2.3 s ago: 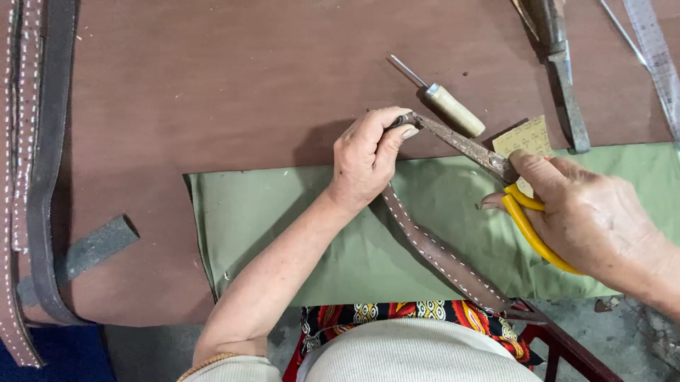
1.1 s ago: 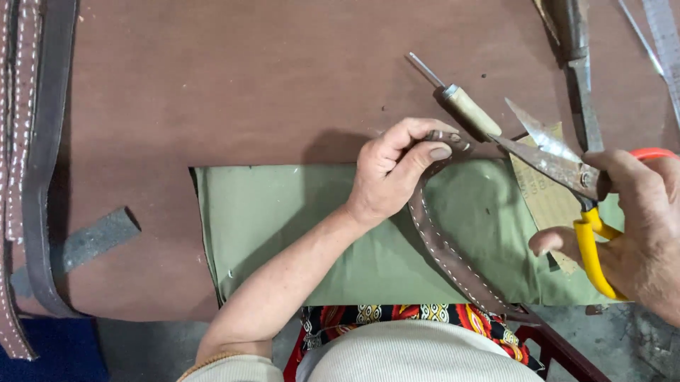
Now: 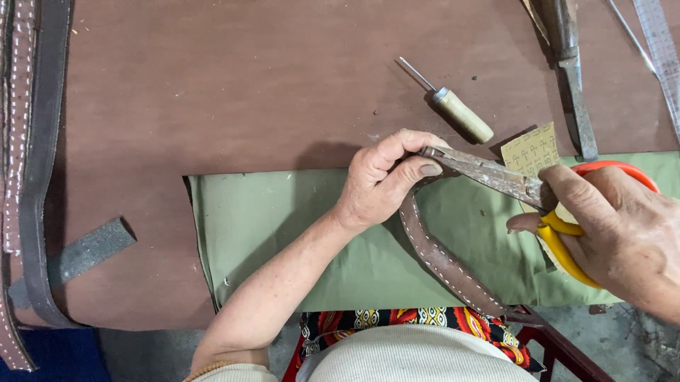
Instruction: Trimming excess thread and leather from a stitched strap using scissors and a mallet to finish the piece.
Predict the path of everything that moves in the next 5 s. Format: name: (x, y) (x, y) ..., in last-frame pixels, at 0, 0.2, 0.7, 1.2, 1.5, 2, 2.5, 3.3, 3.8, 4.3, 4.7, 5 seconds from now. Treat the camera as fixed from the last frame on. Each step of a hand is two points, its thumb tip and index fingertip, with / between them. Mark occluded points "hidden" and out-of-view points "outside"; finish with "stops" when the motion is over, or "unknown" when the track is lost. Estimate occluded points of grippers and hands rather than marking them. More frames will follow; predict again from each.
scissors with yellow and orange handles: (538, 193) (529, 190) (522, 191) (513, 193) (512, 197) (536, 214) (520, 255) (518, 252) (512, 230) (492, 226) (488, 231) (480, 230)
left hand: (435, 163)/(442, 147) (434, 167)/(442, 149) (433, 172)/(438, 159) (438, 170)/(442, 158) (442, 170)/(443, 164) (436, 160)/(436, 140) (427, 155)/(436, 146) (427, 163)/(437, 159) (417, 158)/(426, 152) (416, 157)/(421, 149) (419, 156)/(423, 146) (433, 159)/(433, 130)
right hand: (508, 224)/(544, 188) (501, 225)/(544, 173) (494, 238)/(549, 179) (492, 241)/(532, 183) (494, 219)/(530, 188) (547, 214)/(516, 217) (555, 281)/(494, 296) (542, 273)/(495, 291) (530, 243)/(498, 270) (475, 254)/(500, 235) (522, 235)/(470, 264) (483, 255)/(460, 250)

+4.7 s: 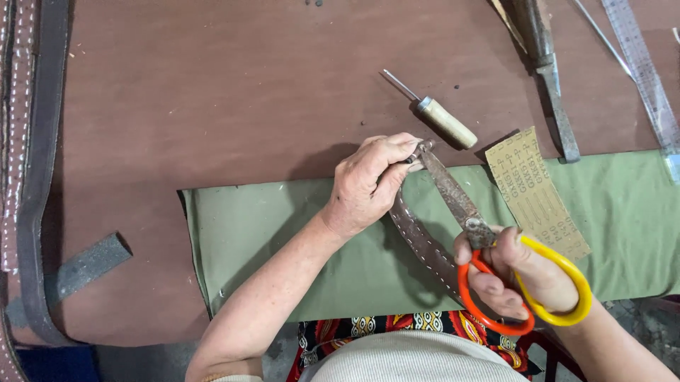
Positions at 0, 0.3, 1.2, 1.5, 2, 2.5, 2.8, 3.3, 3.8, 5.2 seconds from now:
scissors with yellow and orange handles: (477, 230) (469, 230) (460, 234) (456, 227) (454, 224) (469, 240) (469, 251) (466, 243) (463, 237) (448, 235)
left hand: (407, 160)/(409, 150) (420, 163)/(418, 134) (404, 158)/(412, 143) (403, 159)/(412, 143) (408, 155)/(410, 137) (405, 159)/(416, 143) (403, 151)/(422, 153) (407, 150)/(420, 146) (402, 146)/(416, 142) (392, 159)/(412, 143)
right hand: (509, 233)/(461, 264) (472, 254)/(451, 251) (485, 237)/(443, 262) (440, 250)/(456, 242) (451, 238)/(434, 245) (527, 250)/(448, 271) (475, 277)/(446, 266) (456, 266)/(451, 263) (444, 258)/(449, 255) (426, 254)/(436, 260)

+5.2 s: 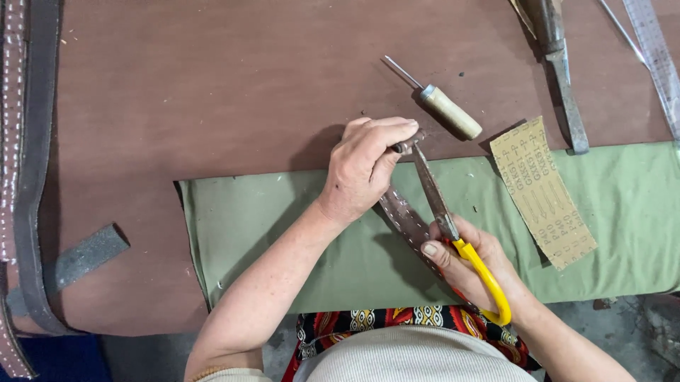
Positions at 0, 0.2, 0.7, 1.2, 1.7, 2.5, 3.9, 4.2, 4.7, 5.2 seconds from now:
scissors with yellow and orange handles: (447, 227) (445, 231) (441, 236) (429, 243) (426, 231) (421, 257) (436, 235) (422, 237) stops
brown leather strap with white stitching: (401, 214) (396, 212) (376, 182) (373, 187) (367, 183) (355, 204) (388, 213) (385, 203) stops
left hand: (390, 148)/(411, 132) (395, 158)/(399, 108) (445, 214)/(449, 192) (434, 197)/(438, 212) (438, 191)/(447, 199) (411, 174)/(410, 223) (388, 150)/(368, 182) (372, 145)/(360, 174) (371, 155)/(361, 182) (372, 154)/(356, 184)
right hand: (425, 247)/(436, 253) (424, 249)/(432, 252) (418, 257)/(420, 250) (433, 222)/(416, 232) (413, 246)/(423, 259) (405, 274)/(421, 283) (419, 257)/(428, 263) (433, 248)/(413, 266) (419, 260)/(417, 254) (415, 256)/(424, 264)

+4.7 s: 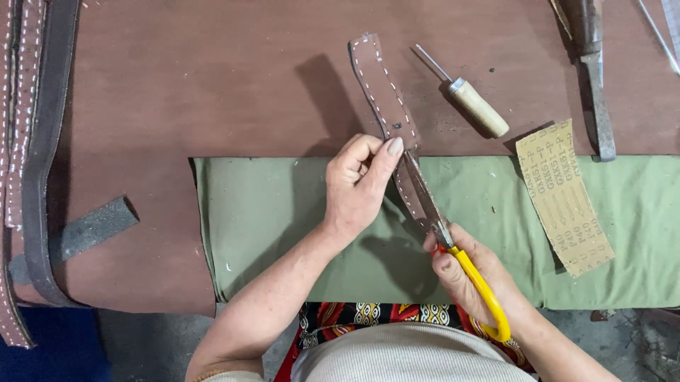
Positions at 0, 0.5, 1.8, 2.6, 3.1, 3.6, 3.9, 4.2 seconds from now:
brown leather strap with white stitching: (411, 193) (410, 194) (411, 194) (418, 192) (430, 188) (447, 201) (439, 192) (445, 194)
left hand: (397, 145)/(384, 173) (397, 144)/(377, 174) (393, 144)/(385, 172) (397, 152)/(383, 177) (395, 144)/(381, 171) (404, 156)/(391, 175) (402, 140)/(394, 153) (403, 146)/(385, 165)
right hand: (433, 257)/(430, 252) (431, 252)/(438, 262) (469, 250)/(431, 266) (471, 241)/(439, 274) (441, 246)/(435, 269) (455, 243)/(426, 271) (462, 240)/(427, 259) (477, 238)/(425, 259)

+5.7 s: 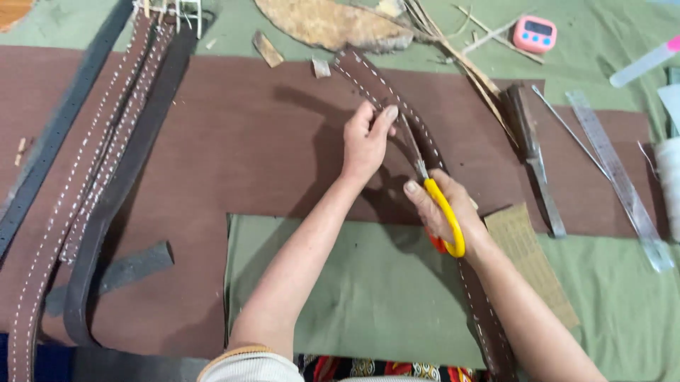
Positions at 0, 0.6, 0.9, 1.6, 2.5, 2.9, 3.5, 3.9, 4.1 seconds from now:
scissors with yellow and orange handles: (422, 171) (414, 174) (418, 170) (424, 180) stops
brown leather strap with white stitching: (444, 186) (427, 167) (434, 167) (436, 168) (431, 175) stops
right hand: (414, 185)/(421, 193) (409, 187)/(404, 196) (436, 159)/(409, 196) (438, 182)/(408, 198) (458, 179)/(412, 210) (450, 172)/(415, 225) (448, 175)/(415, 226) (455, 173)/(411, 215) (454, 179)/(405, 205)

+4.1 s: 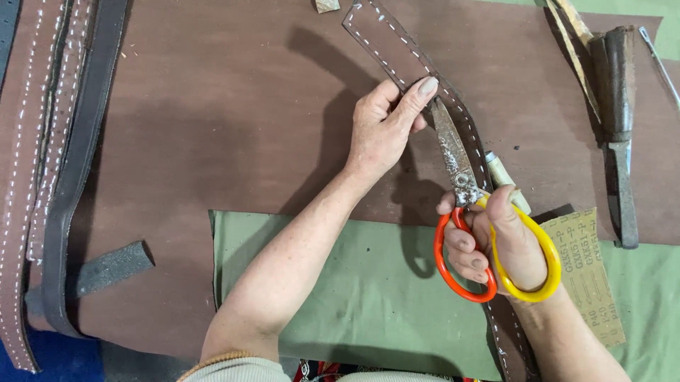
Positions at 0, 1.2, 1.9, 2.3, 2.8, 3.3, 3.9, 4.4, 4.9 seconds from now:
scissors with yellow and orange handles: (465, 187) (450, 190) (445, 192) (445, 194) (502, 195) (509, 187) (517, 187) (522, 189) (514, 193)
brown leather strap with white stitching: (480, 176) (480, 183) (475, 187) (469, 186) (454, 188) (454, 192) (419, 201) (413, 202) (401, 205)
left hand: (432, 80)/(428, 97) (435, 83)/(431, 98) (429, 89)/(406, 134) (417, 73)/(409, 117) (422, 86)/(431, 87) (435, 100)/(435, 109) (453, 109)/(452, 102) (454, 111)/(457, 104) (446, 103)/(454, 111)
right hand: (512, 186)/(436, 208) (458, 202)/(428, 213) (429, 204)/(428, 221) (429, 209)/(429, 224) (547, 235)/(471, 210) (519, 216)/(484, 193) (525, 221)/(494, 198) (522, 222)/(498, 201) (509, 224)/(496, 205)

